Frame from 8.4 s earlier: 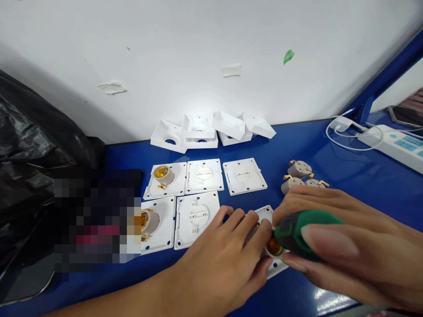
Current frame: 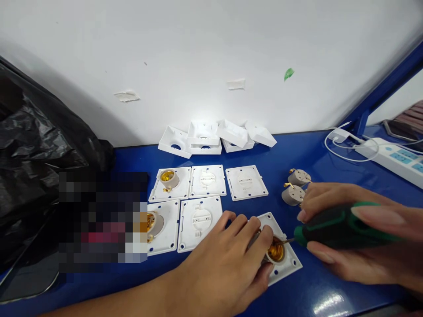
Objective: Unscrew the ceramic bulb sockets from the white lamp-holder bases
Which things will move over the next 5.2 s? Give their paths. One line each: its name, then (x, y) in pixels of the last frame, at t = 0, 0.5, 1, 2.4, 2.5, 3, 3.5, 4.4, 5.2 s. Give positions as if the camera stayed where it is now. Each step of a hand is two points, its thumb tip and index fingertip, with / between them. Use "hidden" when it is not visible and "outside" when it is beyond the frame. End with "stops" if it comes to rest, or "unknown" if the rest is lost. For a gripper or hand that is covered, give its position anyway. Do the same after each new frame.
green and black screwdriver: hidden hidden (341, 229) (323, 203) (326, 206) (332, 212) (317, 220) (314, 217) (329, 217)

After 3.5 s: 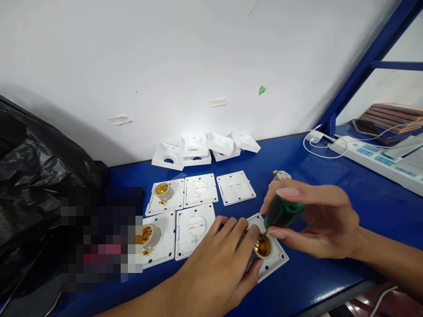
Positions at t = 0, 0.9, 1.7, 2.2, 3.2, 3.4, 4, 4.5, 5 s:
green and black screwdriver: (278, 212) (276, 210) (280, 208) (276, 199) (279, 202) (279, 202) (291, 229) (300, 237) (297, 236)
right hand: (270, 231)/(288, 189) (268, 231)/(282, 189) (293, 243)/(287, 204) (280, 214)/(281, 185) (277, 210)/(282, 185) (278, 213)/(281, 191) (287, 261)/(276, 239) (282, 247)/(279, 238) (261, 245)/(265, 256)

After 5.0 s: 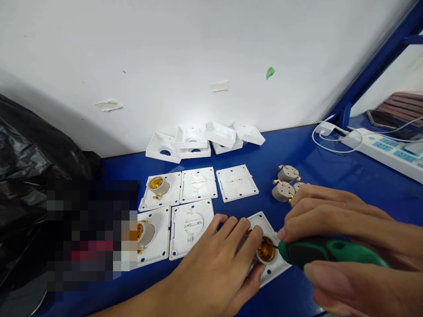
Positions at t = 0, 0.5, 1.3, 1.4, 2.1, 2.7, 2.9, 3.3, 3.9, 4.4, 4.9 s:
green and black screwdriver: (319, 254) (323, 264) (328, 267) (327, 267) (330, 276) (319, 255) (310, 247) (307, 238) (301, 250) (316, 256) (328, 256)
left hand: (265, 264)/(267, 239) (264, 261)/(265, 238) (263, 258)/(265, 239) (263, 257)/(264, 237) (265, 260)/(265, 238) (264, 261)/(264, 239) (264, 263)/(264, 241) (261, 264)/(264, 241) (258, 260)/(255, 238) (243, 260)/(255, 231) (243, 264)/(255, 233)
right hand: (269, 261)/(275, 277) (290, 264)/(285, 263) (297, 290)/(274, 237) (293, 290)/(273, 247) (289, 287)/(280, 249) (287, 251)/(286, 262) (282, 250)/(288, 262) (281, 242)/(279, 245) (299, 277)/(266, 243) (316, 290)/(280, 255) (333, 295)/(288, 262)

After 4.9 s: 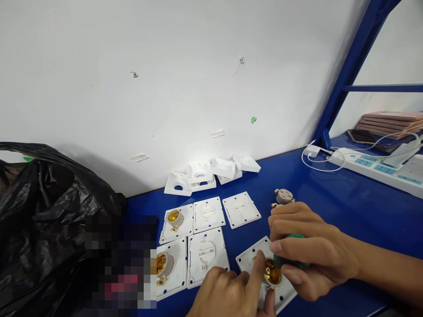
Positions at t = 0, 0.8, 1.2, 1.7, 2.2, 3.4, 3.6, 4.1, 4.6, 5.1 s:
left hand: (256, 289)/(261, 254) (257, 289)/(263, 259) (258, 289)/(261, 278) (261, 290)/(264, 256) (260, 289)/(264, 259) (263, 289)/(264, 262) stops
right hand: (290, 272)/(270, 260) (288, 263)/(274, 260) (284, 260)/(273, 250) (285, 263)/(275, 254) (286, 262)/(275, 255) (283, 260)/(274, 258) (283, 260)/(274, 256) (285, 262)/(276, 259) (287, 260)/(275, 257) (288, 261)/(274, 256)

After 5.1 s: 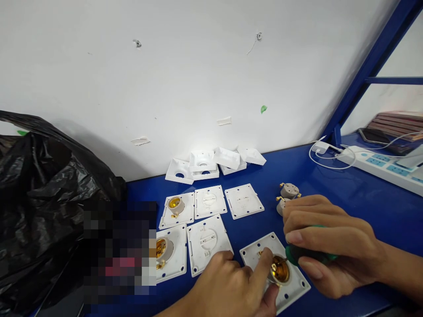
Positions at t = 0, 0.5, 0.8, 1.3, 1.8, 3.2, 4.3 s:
green and black screwdriver: (305, 250) (303, 249) (295, 240) (294, 240) (296, 242) (296, 246) (291, 243)
left hand: (266, 280)/(267, 254) (266, 280)/(268, 253) (268, 278)/(269, 250) (270, 282)/(271, 250) stops
right hand: (306, 255)/(287, 249) (303, 255)/(283, 244) (292, 252)/(275, 239) (290, 252)/(274, 238) (288, 251)/(273, 239) (283, 255)/(272, 248) (285, 249)/(268, 245)

